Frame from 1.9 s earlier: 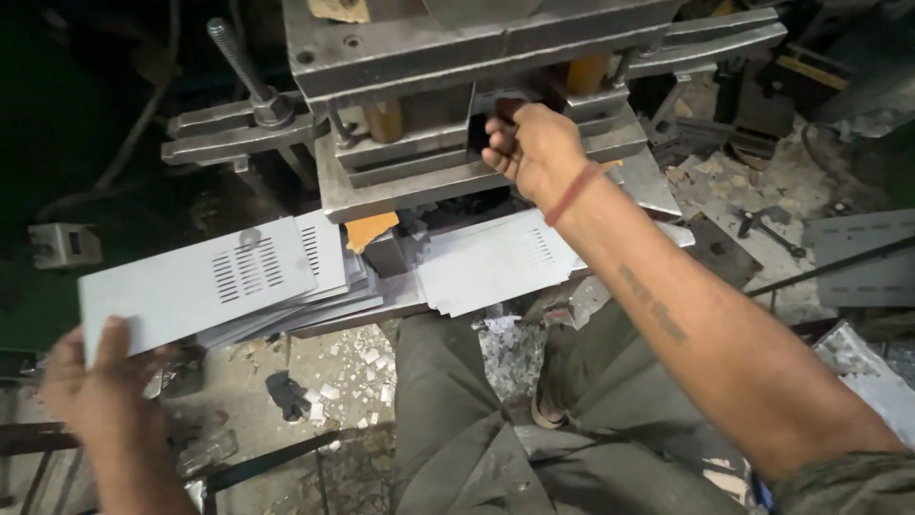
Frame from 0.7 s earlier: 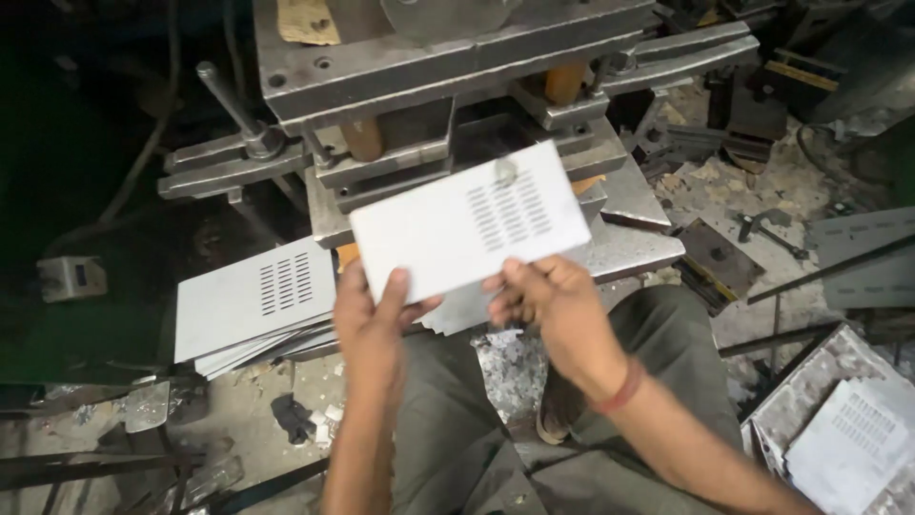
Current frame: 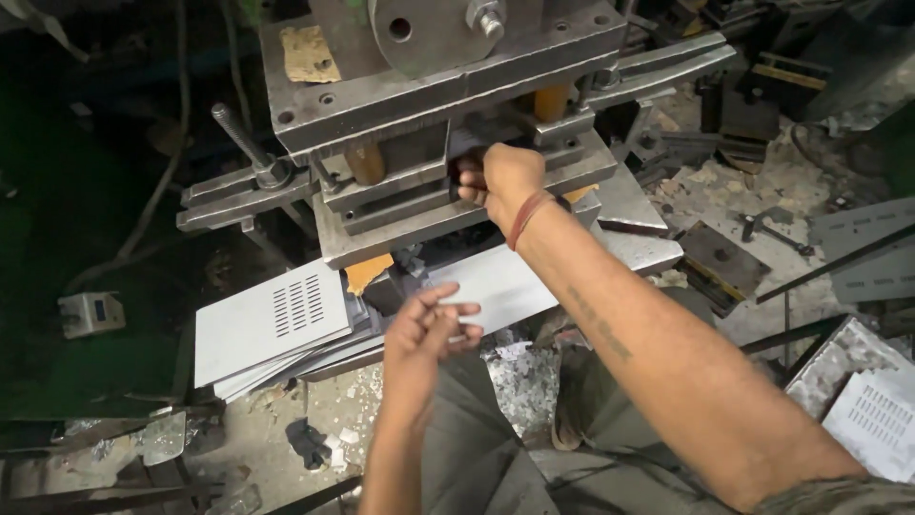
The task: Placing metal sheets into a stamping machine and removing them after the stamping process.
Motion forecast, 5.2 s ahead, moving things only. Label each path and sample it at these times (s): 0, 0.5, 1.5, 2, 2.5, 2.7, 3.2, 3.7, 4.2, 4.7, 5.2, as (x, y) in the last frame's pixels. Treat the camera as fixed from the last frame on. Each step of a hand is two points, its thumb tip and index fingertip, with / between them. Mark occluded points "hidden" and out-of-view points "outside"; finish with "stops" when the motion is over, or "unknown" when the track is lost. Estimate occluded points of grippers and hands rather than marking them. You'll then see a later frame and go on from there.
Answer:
slotted metal sheet with dark spot: (479, 139) (476, 141) (486, 144) (511, 298) (477, 287) stops
slotted metal sheet: (272, 320) (272, 320) (272, 320) (279, 312) (426, 367) (444, 347) (491, 154) (481, 139) (487, 134) (480, 132) (491, 137)
left hand: (445, 307)/(450, 284) (467, 359)/(469, 325) (281, 384)/(239, 282) (270, 380)/(248, 275) (443, 443)/(376, 333) (456, 422)/(366, 335) (441, 423)/(393, 359) (441, 438)/(410, 382) (436, 448)/(413, 392) (452, 442)/(432, 386) (459, 443)/(443, 390)
right hand: (490, 153)/(477, 157) (484, 166)/(468, 162) (493, 161)/(477, 166) (552, 319)/(538, 320) (452, 430)/(437, 411) (501, 362)/(483, 351) (503, 170)/(493, 170) (494, 161)/(474, 156) (505, 150)/(490, 146) (493, 157)/(477, 154) (503, 154)/(484, 156)

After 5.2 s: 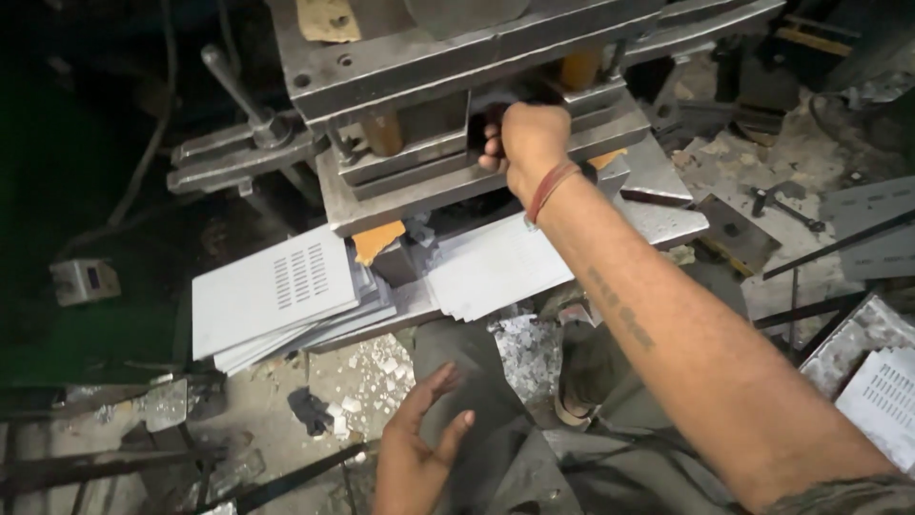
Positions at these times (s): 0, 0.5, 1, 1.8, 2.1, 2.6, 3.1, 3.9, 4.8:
slotted metal sheet: (503, 100) (499, 100) (516, 304) (521, 312) (523, 309) (524, 311) (530, 309) (499, 282) (499, 282)
slotted metal sheet: (273, 292) (273, 292) (273, 292) (273, 292) (273, 292) (273, 292) (273, 292) (273, 292) (347, 329)
left hand: (470, 423)/(452, 370) (474, 414)/(459, 363) (450, 370)/(454, 335) (439, 365)/(451, 328) (439, 364)/(448, 329) (436, 363)/(446, 329) (447, 360)/(461, 334) (287, 361)/(244, 259) (287, 311)/(292, 295)
right hand: (517, 118)/(496, 121) (515, 116)/(496, 117) (577, 336)/(557, 344) (580, 341)/(560, 339) (579, 343)/(560, 342) (570, 350)/(554, 352) (566, 348)/(550, 345) (563, 377)/(550, 392) (453, 425)/(420, 359)

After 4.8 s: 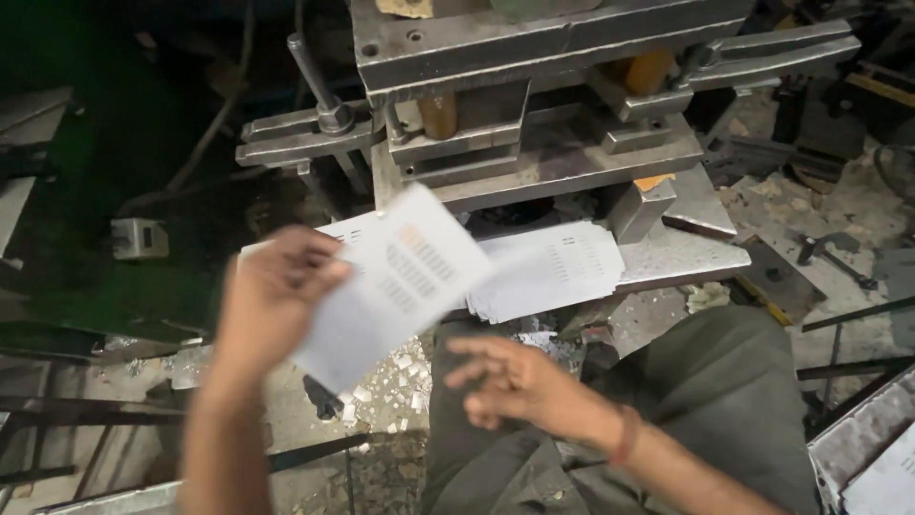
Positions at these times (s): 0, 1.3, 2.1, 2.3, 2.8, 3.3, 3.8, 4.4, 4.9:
slotted metal sheet: (389, 290) (559, 104) (548, 98) (552, 105) (534, 144) (548, 270) stops
slotted metal sheet: (336, 232) (336, 232) (336, 232) (336, 232) (327, 245) (450, 261) (559, 196) (561, 97) (560, 95)
left hand: (334, 268)/(340, 254) (434, 365)/(431, 329) (421, 349)/(421, 316) (348, 291)/(331, 229) (312, 314)/(298, 210) (448, 354)/(382, 242) (433, 289)/(400, 230) (451, 369)/(444, 321) (457, 386)/(452, 337)
right hand: (472, 403)/(447, 336) (571, 129)/(555, 110) (550, 123)/(533, 125) (556, 128)/(533, 133) (560, 150)/(553, 154) (548, 331)/(539, 337) (598, 219)/(577, 212) (566, 132)/(548, 120) (552, 129)/(533, 125)

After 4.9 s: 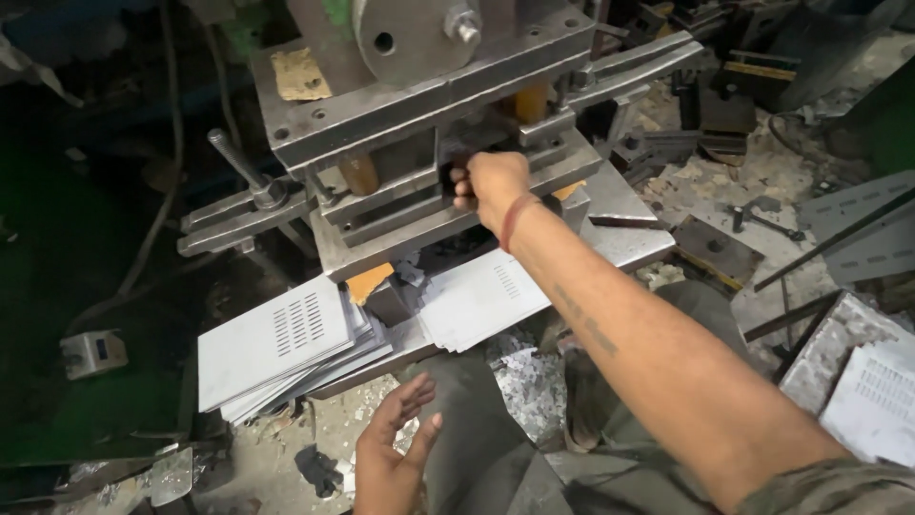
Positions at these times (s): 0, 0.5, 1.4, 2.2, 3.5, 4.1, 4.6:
slotted metal sheet: (467, 143) (469, 147) (487, 254) hidden (484, 300) stops
slotted metal sheet: (274, 342) (274, 342) (228, 363) (488, 294) (469, 142) stops
left hand: (442, 427)/(428, 380) (260, 353)/(244, 309) (257, 445)/(179, 336) (452, 442)/(373, 372) (446, 457)/(428, 405) stops
right hand: (477, 168)/(459, 168) (480, 169)/(464, 170) (533, 280)/(515, 266) (543, 305)/(541, 310) (486, 168)/(465, 165) (493, 164)/(476, 159) (482, 170)/(467, 166)

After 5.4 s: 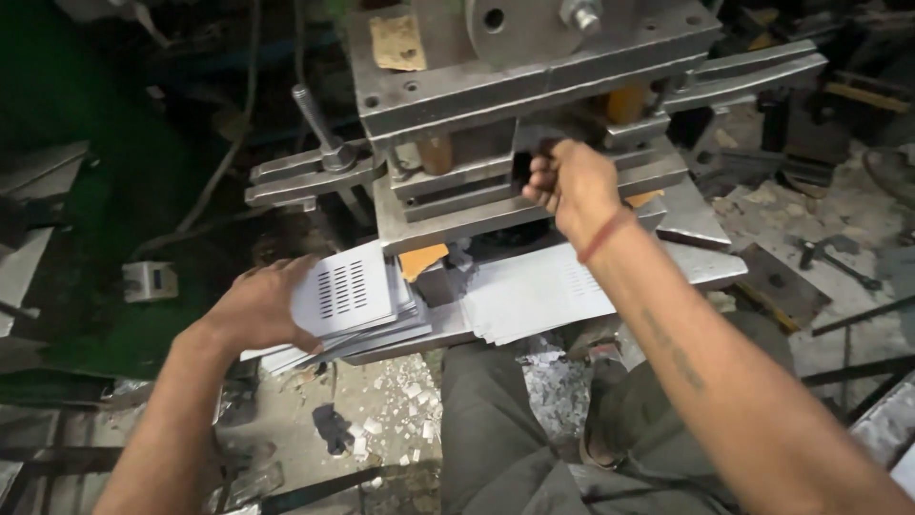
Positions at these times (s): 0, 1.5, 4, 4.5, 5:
slotted metal sheet: (543, 133) (548, 296) stops
slotted metal sheet: (332, 296) (343, 292) (556, 134) stops
left hand: (317, 355)/(311, 262) (350, 330)/(332, 242) outside/(638, 502) (489, 465)/(486, 418) (343, 367)/(331, 271)
right hand: (557, 142)/(541, 156) (556, 388)/(553, 397) (558, 156)/(538, 156) (566, 155)/(548, 149) (565, 161)/(546, 154)

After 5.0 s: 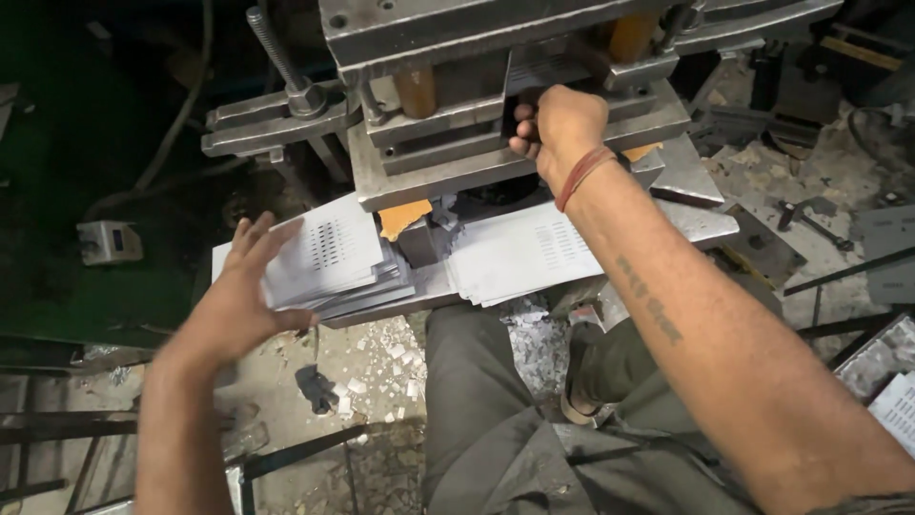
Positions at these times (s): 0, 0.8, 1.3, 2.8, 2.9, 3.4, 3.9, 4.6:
slotted metal sheet: (540, 74) (530, 169) (522, 252) (522, 252) (522, 252) (522, 252) (522, 252) hidden
slotted metal sheet: (307, 255) (257, 293) (457, 348) (538, 64) (535, 65) (524, 79) (537, 79) (533, 244)
slotted metal sheet: hidden (288, 259) (288, 259) (288, 259) (288, 259) (288, 259) (275, 240) (481, 359)
left hand: (310, 328)/(295, 225) (283, 390)/(204, 261) (473, 434)/(409, 320) (474, 421)/(441, 346) (476, 419)/(449, 349) (305, 325)/(288, 200) (284, 314)/(245, 200) (460, 349)/(451, 308)
right hand: (552, 109)/(532, 100) (579, 200)/(560, 180) (522, 395)/(503, 369) (548, 103)/(528, 94) (546, 104)/(527, 97) (544, 105)/(524, 97) (555, 99)/(535, 98) (520, 378)/(510, 369)

